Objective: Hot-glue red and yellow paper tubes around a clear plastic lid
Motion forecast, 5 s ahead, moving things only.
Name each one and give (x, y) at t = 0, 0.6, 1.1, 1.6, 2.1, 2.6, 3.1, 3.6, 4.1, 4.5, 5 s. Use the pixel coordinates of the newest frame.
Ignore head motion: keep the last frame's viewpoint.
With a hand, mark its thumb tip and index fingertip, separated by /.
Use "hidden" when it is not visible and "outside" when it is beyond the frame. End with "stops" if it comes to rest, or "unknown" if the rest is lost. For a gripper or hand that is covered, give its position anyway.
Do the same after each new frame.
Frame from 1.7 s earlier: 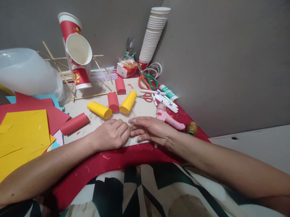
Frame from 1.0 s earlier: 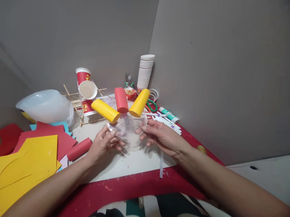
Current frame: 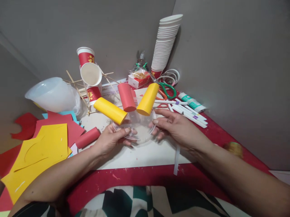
clear plastic lid with red and yellow tubes: (133, 121) (137, 118) (133, 126) stops
red paper tube: (87, 138) (87, 138) (89, 139) (93, 143) (113, 146) (129, 139) (127, 143) (124, 145) stops
red paper tube: (133, 95) (133, 95) (133, 95) (133, 95) (133, 95) (133, 95) (133, 95) (133, 95) (133, 95) (134, 99) (141, 87)
left hand: (136, 129)/(134, 128) (131, 152)/(129, 151) (94, 144)/(91, 131) (95, 152)/(96, 131) (118, 151)/(115, 140) (130, 147)/(129, 134) (131, 151)/(130, 135) (128, 158)/(125, 137) (119, 159)/(129, 140) (113, 158)/(128, 139) (115, 155)/(128, 140)
right hand: (149, 121)/(148, 112) (154, 120)/(152, 110) (148, 127)/(145, 117) (146, 128)/(145, 117) unknown

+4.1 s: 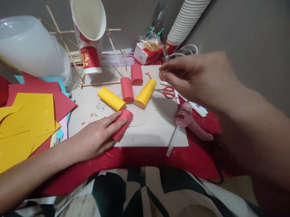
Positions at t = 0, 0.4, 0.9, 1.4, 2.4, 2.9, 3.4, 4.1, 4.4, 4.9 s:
red paper tube: (137, 74) (137, 76) (149, 59) (160, 117) (144, 119) (144, 119) (144, 120) (147, 119) (149, 118) (152, 118)
left hand: (114, 138)/(128, 120) (108, 137)/(128, 118) (110, 134)/(126, 120) (113, 133)/(127, 118) (116, 133)/(127, 119) (117, 133)/(128, 120) (117, 133)/(130, 118) (117, 132)/(126, 118) (118, 131)/(128, 117) (114, 129)/(129, 118)
right hand: (162, 76)/(153, 75) (137, 71)/(136, 74) (155, 65)/(151, 59) (161, 126)/(154, 99) (145, 123)/(141, 107) (143, 125)/(141, 109) (142, 126)/(140, 108) (143, 126)/(141, 105) (144, 127)/(142, 104) (151, 126)/(144, 106)

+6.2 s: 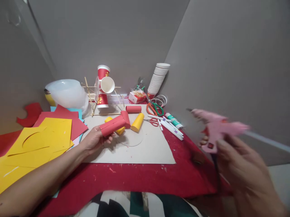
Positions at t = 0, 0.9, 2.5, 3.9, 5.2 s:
red paper tube: (112, 125) (129, 143) (117, 127) stops
pink hot glue gun: (217, 127) (161, 134) (154, 144) (151, 144) (148, 148)
left hand: (114, 131)/(116, 127) (126, 147)/(124, 134) (119, 128)/(122, 133) (118, 128)/(123, 131) (119, 128)/(123, 134)
right hand: (214, 138)/(202, 121) (141, 139)/(140, 135) (139, 145)/(139, 146) (137, 146)/(136, 146) (135, 147)/(142, 154)

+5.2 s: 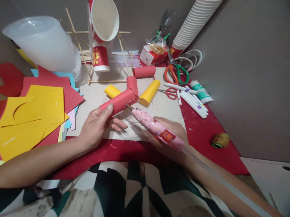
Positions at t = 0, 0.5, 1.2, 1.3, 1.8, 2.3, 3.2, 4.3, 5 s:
red paper tube: (117, 102) (119, 103) (119, 104) (119, 104) (119, 104) (117, 103) (115, 102) (123, 119) (125, 116)
pink hot glue gun: (158, 129) (155, 131) (159, 128) (156, 130) (160, 128) (165, 124) (193, 119) (187, 118) (187, 118)
left hand: (119, 103)/(125, 109) (119, 104)/(125, 110) (119, 103)/(126, 109) (122, 104)/(126, 110) (120, 104)/(125, 110) (117, 102)/(124, 110) (113, 110)/(116, 119) (116, 128)/(117, 125) (115, 123)/(113, 128)
right hand: (140, 127)/(148, 134) (138, 129)/(151, 137) (142, 126)/(149, 133) (140, 128)/(150, 135) (143, 126)/(149, 133) (147, 124)/(143, 118) (181, 124)/(185, 123) (149, 125)/(139, 121) (147, 125)/(140, 123)

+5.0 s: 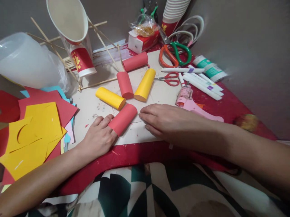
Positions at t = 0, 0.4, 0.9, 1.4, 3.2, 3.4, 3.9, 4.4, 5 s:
left hand: (113, 129)/(113, 134) (124, 133)/(115, 131) (126, 140)/(114, 134) (107, 145)/(111, 135) (133, 120)/(138, 104) (134, 118)/(138, 106) (131, 114)/(138, 99) (101, 111)/(102, 112) (106, 113)/(109, 112)
right hand: (147, 124)/(140, 123) (144, 120)/(137, 116) (140, 119)/(123, 110) (142, 118)/(124, 111) (145, 124)/(140, 120) (147, 125)/(139, 119) (146, 124)/(140, 120) (145, 124)/(141, 121) (150, 111)/(153, 113)

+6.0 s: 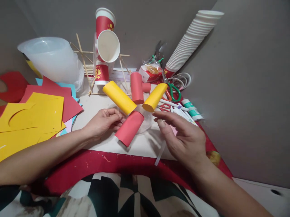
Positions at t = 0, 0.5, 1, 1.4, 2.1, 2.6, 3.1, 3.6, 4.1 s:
clear plastic lid with red and yellow tubes: (138, 110) (144, 116) (143, 118) (143, 116) (137, 111) (136, 109) (136, 106) (140, 107) (138, 104)
red paper tube: (130, 128) (131, 136) (129, 137) (130, 136) (129, 129) (126, 125) (116, 121) (116, 116) (112, 100)
left hand: (124, 117)/(123, 120) (131, 123)/(129, 123) (128, 124)/(127, 125) (129, 122)/(127, 123) (128, 118)/(126, 111) (125, 116)/(126, 108) (120, 106)/(122, 99) (115, 99)/(118, 98) (134, 120)/(137, 116)
right hand: (158, 121)/(152, 115) (146, 125)/(140, 121) (143, 127)/(137, 126) (142, 127)/(136, 123) (141, 136)/(133, 124) (145, 141)/(138, 122) (178, 104)/(174, 96) (163, 116)/(159, 114) (157, 122)/(151, 114)

